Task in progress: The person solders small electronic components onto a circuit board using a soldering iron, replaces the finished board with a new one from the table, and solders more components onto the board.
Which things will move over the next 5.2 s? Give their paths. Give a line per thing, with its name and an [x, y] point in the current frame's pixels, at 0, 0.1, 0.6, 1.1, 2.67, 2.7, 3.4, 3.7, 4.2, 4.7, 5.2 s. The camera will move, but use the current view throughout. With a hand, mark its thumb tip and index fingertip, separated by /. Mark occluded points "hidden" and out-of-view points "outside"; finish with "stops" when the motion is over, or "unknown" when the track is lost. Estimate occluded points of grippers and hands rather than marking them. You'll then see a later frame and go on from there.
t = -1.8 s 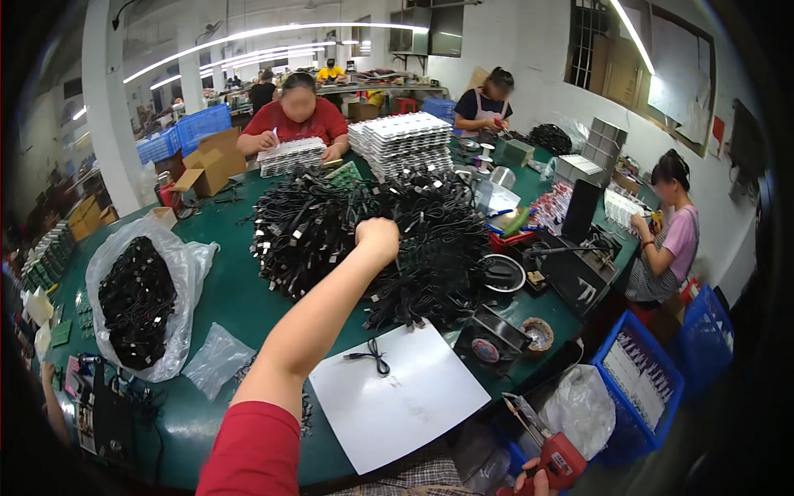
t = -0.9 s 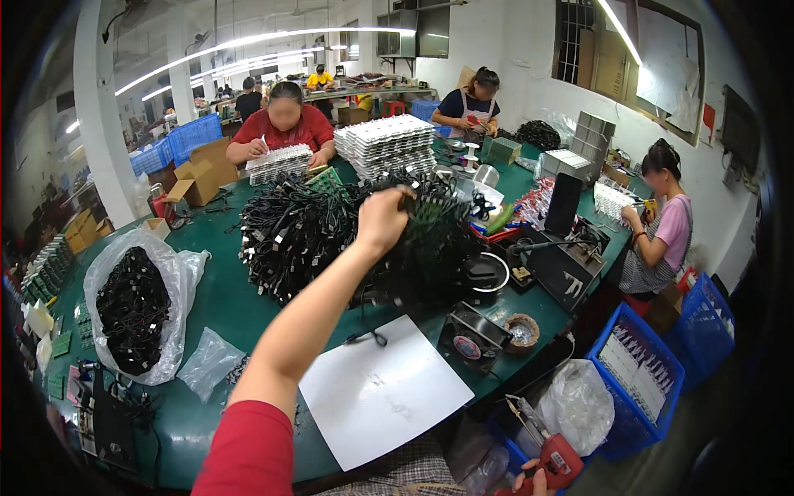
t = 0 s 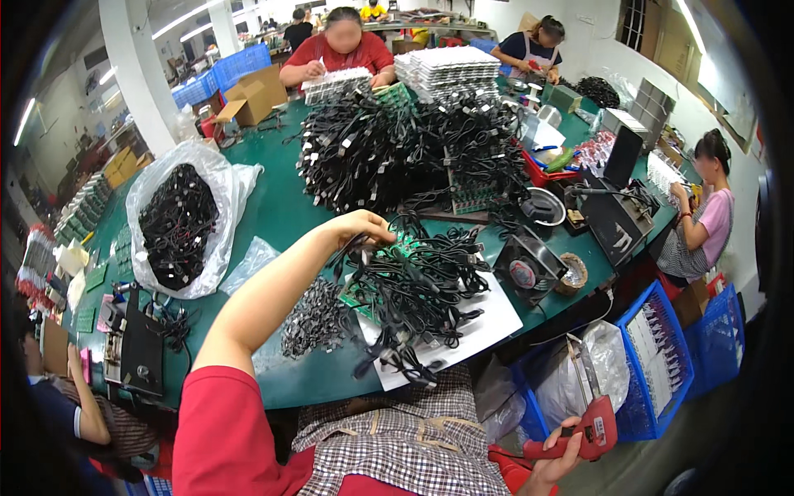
red soldering gun: [594, 419] [594, 417] [590, 408] [589, 409] [582, 412] [581, 414] [579, 405] [588, 409] [589, 407] [551, 381] [586, 391]
green circuit board panel with black cables: [412, 288] [401, 291] [385, 303] [386, 298] [439, 239] [438, 228] [439, 271] [484, 217] [424, 310] [401, 309] [404, 308]
left hand: [395, 237]/[383, 239] [372, 239]/[371, 244] [332, 336]/[331, 323] [325, 302]/[364, 321] [400, 157]/[415, 129] [402, 154]/[420, 123] [401, 196]/[417, 177] [417, 127]/[414, 123] [368, 352]/[347, 323] [413, 376]/[430, 343] [418, 312]/[406, 304]
right hand: [581, 433]/[579, 420] [579, 432]/[578, 418] [578, 423]/[576, 407] [576, 422]/[575, 405] [570, 429]/[564, 416] [570, 429]/[564, 416] [563, 423]/[568, 402] [575, 424]/[571, 410] [574, 425]/[570, 410] [538, 402]/[535, 381] [570, 406]/[572, 380]

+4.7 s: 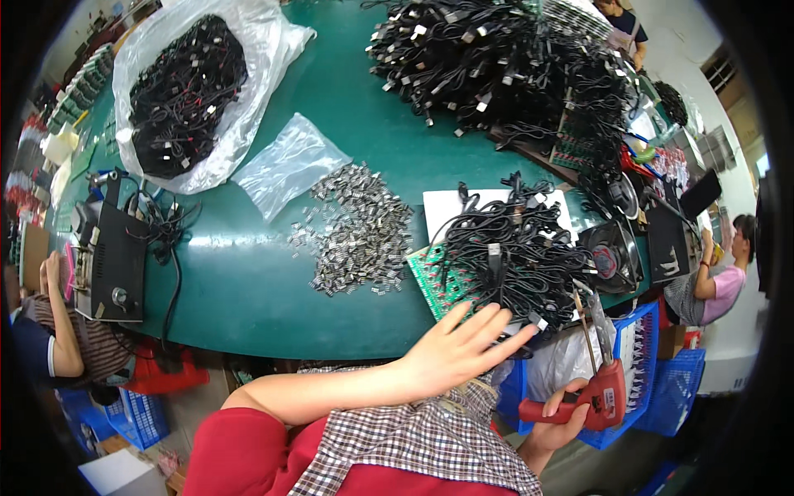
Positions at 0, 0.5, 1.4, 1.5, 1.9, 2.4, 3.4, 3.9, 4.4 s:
red soldering gun: [602, 387] [620, 405] [596, 385] [598, 385] [597, 410] [575, 405] [508, 411] [519, 402] [519, 381]
green circuit board panel with black cables: [496, 267] [515, 274] [492, 272] [495, 269] [500, 279] [500, 294] stops
small pin connector: hidden hidden hidden hidden hidden hidden hidden [393, 291] [422, 280]
left hand: [485, 350]/[522, 321] [522, 281]/[514, 269] [439, 304]/[414, 275] [438, 291]/[418, 262] [433, 285]/[427, 252] [393, 298]/[388, 274] [365, 296]/[368, 294] [387, 294]/[401, 286] [417, 283]/[421, 271]
right hand: [588, 405]/[585, 379] [606, 415]/[609, 388] [578, 405]/[583, 373] [583, 405]/[584, 376] [580, 427]/[576, 395] [551, 426]/[546, 396] [469, 425]/[483, 405] [478, 421]/[482, 410] [484, 396]/[485, 388]

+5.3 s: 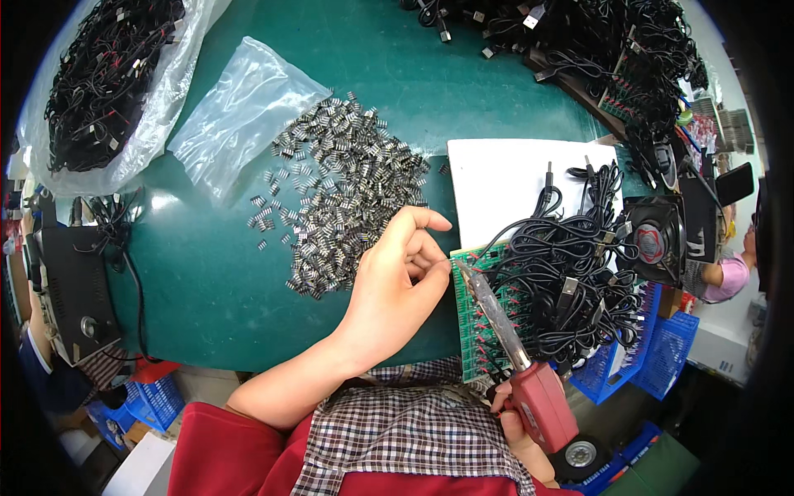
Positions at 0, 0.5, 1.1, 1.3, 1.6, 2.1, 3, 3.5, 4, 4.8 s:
small pin connector: hidden hidden hidden hidden hidden hidden [435, 296] [450, 275] stops
left hand: [442, 267]/[442, 230] [443, 267]/[441, 228] [442, 267]/[442, 229] [443, 267]/[441, 228] [443, 266]/[443, 225] [409, 289]/[413, 267] [426, 297]/[435, 282] [443, 281]/[440, 258] [442, 280]/[437, 258] [438, 283]/[434, 254]
right hand: [484, 413]/[515, 377] [495, 406]/[498, 391] [491, 405]/[499, 391] [493, 403]/[503, 386] [492, 401]/[502, 385] [500, 409]/[505, 394] [499, 410]/[504, 391] [506, 414]/[509, 382] [498, 407]/[503, 392] [499, 420]/[511, 388]

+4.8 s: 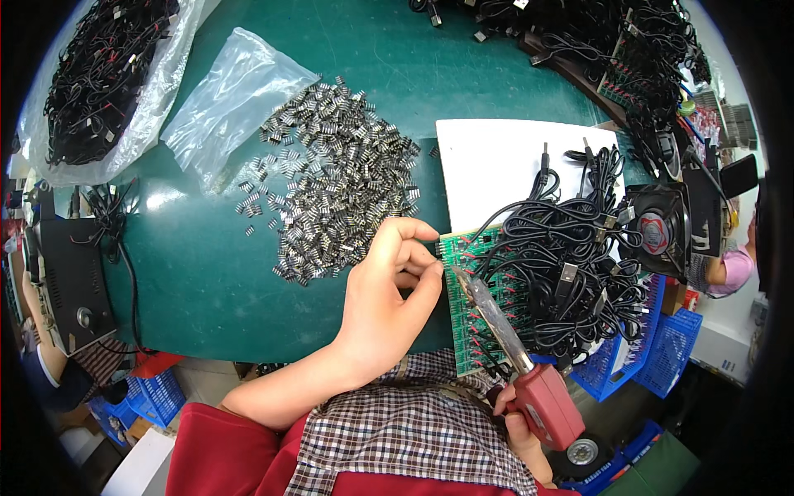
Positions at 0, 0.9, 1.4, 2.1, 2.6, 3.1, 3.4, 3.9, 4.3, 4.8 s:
small pin connector: hidden [429, 281] [441, 279] [443, 280] [449, 277] [448, 276] stops
left hand: [431, 271]/[426, 239] [418, 280]/[418, 272] [426, 281]/[434, 264] [432, 286]/[434, 269] [436, 282]/[432, 266] [437, 281]/[432, 265] [435, 281]/[431, 266] [396, 276]/[398, 255] [393, 264]/[391, 252] [394, 267]/[392, 261]
right hand: [496, 417]/[510, 384] [506, 417]/[503, 395] [509, 416]/[503, 397] [486, 424]/[515, 383] [487, 424]/[515, 384] [484, 419]/[511, 378] [489, 424]/[520, 384] [490, 424]/[499, 403] [492, 428]/[505, 400] [497, 417]/[507, 396]

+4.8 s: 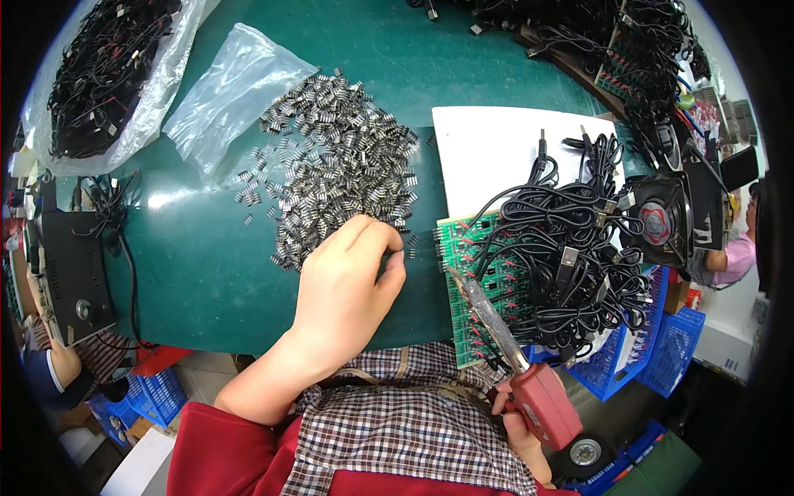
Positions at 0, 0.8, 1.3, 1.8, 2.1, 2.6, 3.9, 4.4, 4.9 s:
small pin connector: hidden [439, 286] [436, 286] [443, 274] [443, 274] [443, 275] [440, 268] stops
left hand: [390, 256]/[387, 250] [429, 289]/[432, 265] [428, 288]/[433, 268] [437, 280]/[426, 259] [434, 281]/[425, 261] [438, 280]/[426, 262] [407, 259]/[402, 250] [435, 287]/[427, 292] [433, 291]/[428, 296]
right hand: [498, 412]/[508, 390] [505, 413]/[503, 393] [492, 411]/[508, 379] [510, 416]/[507, 387] [505, 417]/[502, 398] [500, 418]/[495, 407] [493, 423]/[494, 414] [492, 425]/[496, 407] [501, 419]/[498, 404]

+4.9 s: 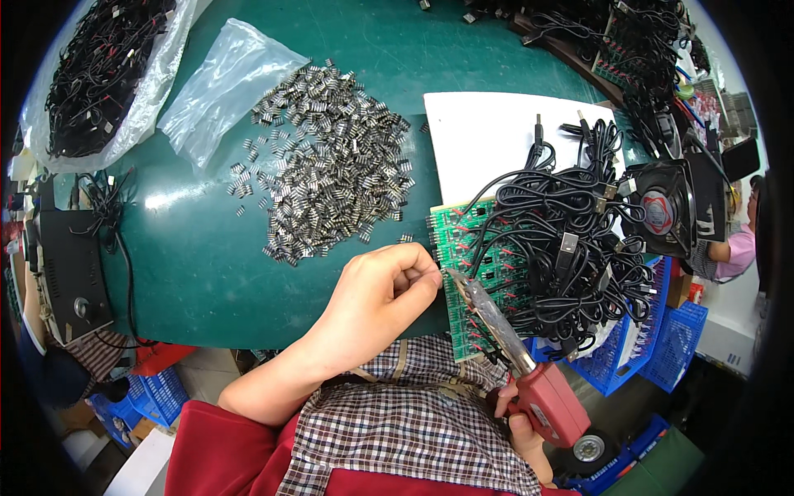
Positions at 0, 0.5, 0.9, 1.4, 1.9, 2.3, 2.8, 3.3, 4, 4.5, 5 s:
small pin connector: [406, 238] [406, 238] [406, 238] [406, 238] [407, 239] [437, 283] [442, 268] stops
left hand: [432, 282]/[426, 287] [421, 275]/[421, 279] [421, 283]/[418, 291] [392, 270]/[385, 275] [392, 248]/[393, 233] [428, 286]/[433, 273] [433, 273]/[436, 246] stops
right hand: [503, 415]/[500, 400] [509, 417]/[502, 402] [525, 420]/[506, 393] [524, 419]/[509, 390] [523, 421]/[510, 391] [524, 422]/[508, 394] [511, 407]/[504, 393] [503, 409]/[504, 396] [516, 415]/[509, 391] [507, 414]/[499, 408] [502, 418]/[502, 402]

